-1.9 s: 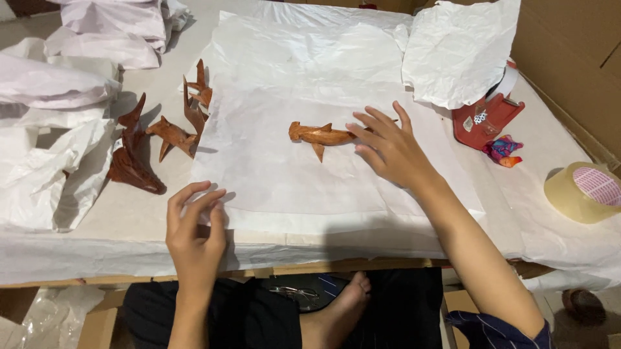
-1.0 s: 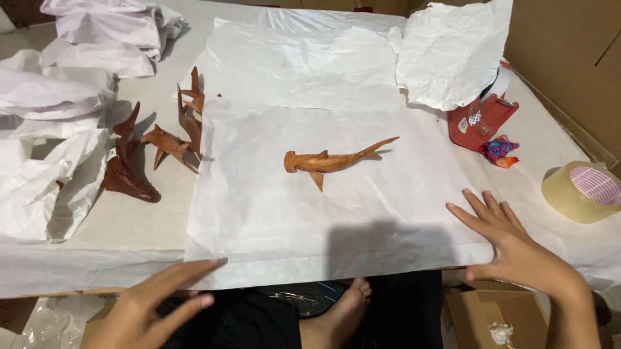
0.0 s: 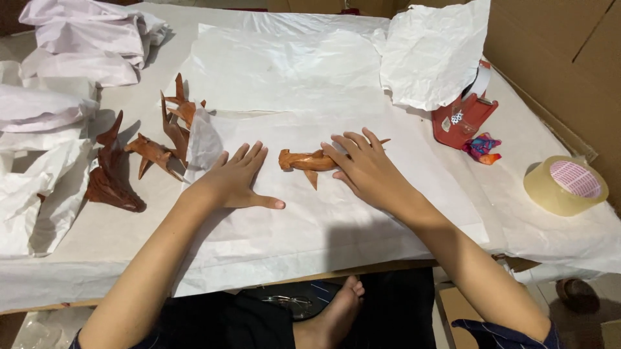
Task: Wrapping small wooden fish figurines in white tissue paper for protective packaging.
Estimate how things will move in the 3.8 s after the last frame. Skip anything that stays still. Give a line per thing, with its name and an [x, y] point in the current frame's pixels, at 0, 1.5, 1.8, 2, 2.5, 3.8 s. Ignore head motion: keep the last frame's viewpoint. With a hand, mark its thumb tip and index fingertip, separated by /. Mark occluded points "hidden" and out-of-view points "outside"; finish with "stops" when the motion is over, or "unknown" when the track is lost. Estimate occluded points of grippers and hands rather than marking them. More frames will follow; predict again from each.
smooth white tissue paper sheet: [325, 199] [329, 165] [332, 164] [332, 166] [329, 155] [315, 161]
left hand: [288, 208]/[265, 151] [212, 139]/[208, 126] [203, 153]/[205, 129] [220, 142]/[205, 118] [344, 173]/[322, 172] [333, 163]/[326, 166]
right hand: [333, 175]/[325, 150] [448, 136]/[450, 133] [424, 146]/[427, 150] [423, 148]/[424, 151] [419, 146]/[420, 147] [364, 158]/[361, 156]

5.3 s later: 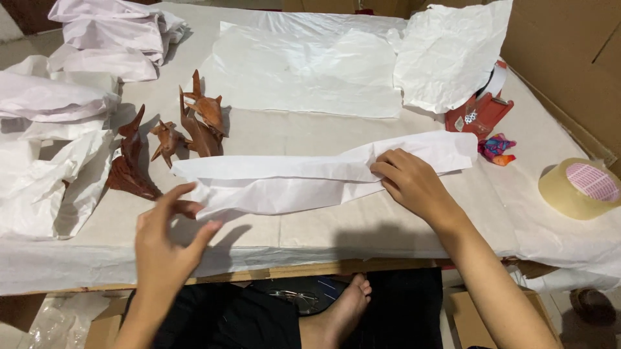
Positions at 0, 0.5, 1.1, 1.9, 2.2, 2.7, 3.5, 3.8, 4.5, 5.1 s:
smooth white tissue paper sheet: [325, 180] [321, 172] [326, 174] [319, 180] [319, 177] [328, 177] [328, 168] [326, 168] [329, 167] [319, 177]
left hand: [222, 226]/[194, 187] [194, 182]/[158, 155] [214, 167]/[225, 173] [207, 211]/[217, 195] [340, 204]/[343, 175] [349, 166]/[360, 160] [308, 175]/[311, 170] [277, 168]/[272, 165] [263, 158]/[275, 153] [278, 209]/[277, 196]
right hand: [384, 176]/[375, 171] [384, 176]/[371, 174] [390, 166]/[388, 159] [436, 150]/[424, 141] [424, 149]/[420, 142] [380, 151]/[373, 145] [393, 161]/[385, 165] [393, 162]/[385, 166] [393, 163]/[387, 165] [401, 160]/[396, 159]

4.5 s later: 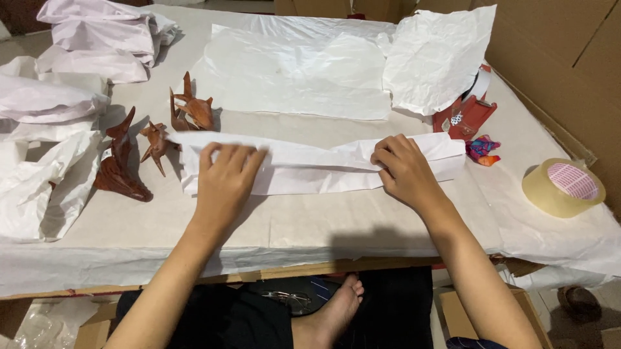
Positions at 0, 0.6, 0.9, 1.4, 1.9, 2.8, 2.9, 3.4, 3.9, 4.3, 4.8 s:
smooth white tissue paper sheet: [318, 167] [309, 176] [309, 174] [323, 173] [351, 170] [356, 175] [355, 173] [354, 152] [354, 154] [353, 152] [347, 147]
left hand: [253, 158]/[265, 152] [268, 208]/[267, 196] [327, 158]/[329, 153] [354, 173]/[355, 165] [336, 177]/[354, 167] [345, 240]/[358, 213] [345, 235]/[358, 216] [363, 227]/[355, 216] [353, 197]/[331, 218] [350, 201]/[332, 158] [352, 211]/[374, 198]
right hand: [382, 163]/[376, 165] [389, 160]/[385, 159] [389, 161]/[385, 160] [398, 165]/[404, 149] [418, 295]/[406, 267] [372, 238]/[364, 219] [374, 241]/[365, 222] [378, 192]/[384, 216] [379, 181]/[385, 170] [371, 187]/[379, 171] [377, 140]/[366, 139]

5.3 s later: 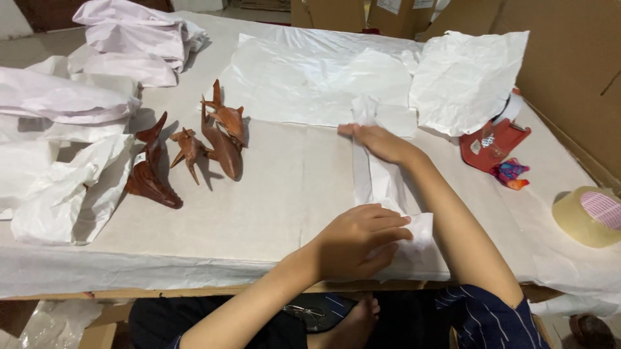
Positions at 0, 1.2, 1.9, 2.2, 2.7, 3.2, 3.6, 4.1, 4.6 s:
smooth white tissue paper sheet: [383, 184] [401, 194] [406, 195] [405, 193] [406, 193] [401, 193] [397, 196] stops
left hand: [395, 247]/[412, 235] [393, 263]/[410, 261] [392, 267]/[407, 264] [397, 267]/[414, 260] [394, 273]/[411, 262] stops
right hand: [351, 123]/[336, 131] [427, 101]/[439, 104] [428, 109]/[440, 137] [425, 124]/[429, 134] [419, 146]/[409, 142] [419, 130]/[451, 116] [411, 131]/[407, 133] [395, 141]/[380, 143] [411, 123]/[403, 123]

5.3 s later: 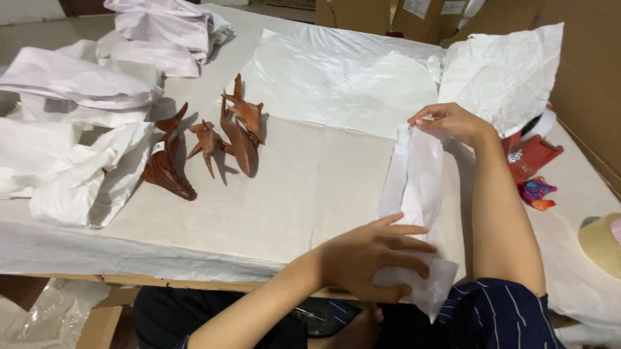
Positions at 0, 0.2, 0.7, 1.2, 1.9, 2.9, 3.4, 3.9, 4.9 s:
right hand: [415, 124]/[413, 126] [406, 123]/[405, 129] [410, 119]/[413, 120] [422, 114]/[436, 118] [427, 109]/[428, 116] [418, 105]/[426, 107] [420, 147]/[442, 166] [424, 150]/[412, 154] [408, 182]/[408, 161]

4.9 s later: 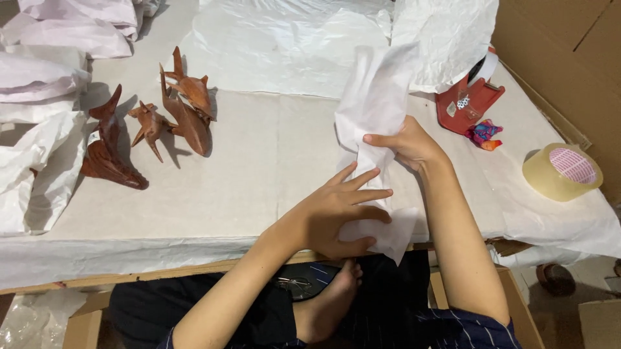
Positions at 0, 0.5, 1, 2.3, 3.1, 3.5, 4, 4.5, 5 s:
smooth white tissue paper sheet: [374, 155] [375, 160] [374, 176] [368, 179] [363, 181] [366, 179] [367, 177] stops
left hand: [372, 242]/[385, 223] [371, 244]/[383, 222] [371, 242]/[386, 223] [373, 216]/[367, 197] [347, 160]/[347, 150] [348, 197]/[353, 189] [334, 182]/[352, 174] [349, 134]/[359, 126] [327, 129]/[335, 114]
right hand: [364, 139]/[363, 119] [365, 148]/[371, 134] [369, 171]/[372, 109] [368, 235]/[361, 175] [363, 236]/[367, 182] [364, 230]/[379, 177] [362, 227]/[366, 179] [362, 228]/[367, 186] [367, 227]/[369, 186]

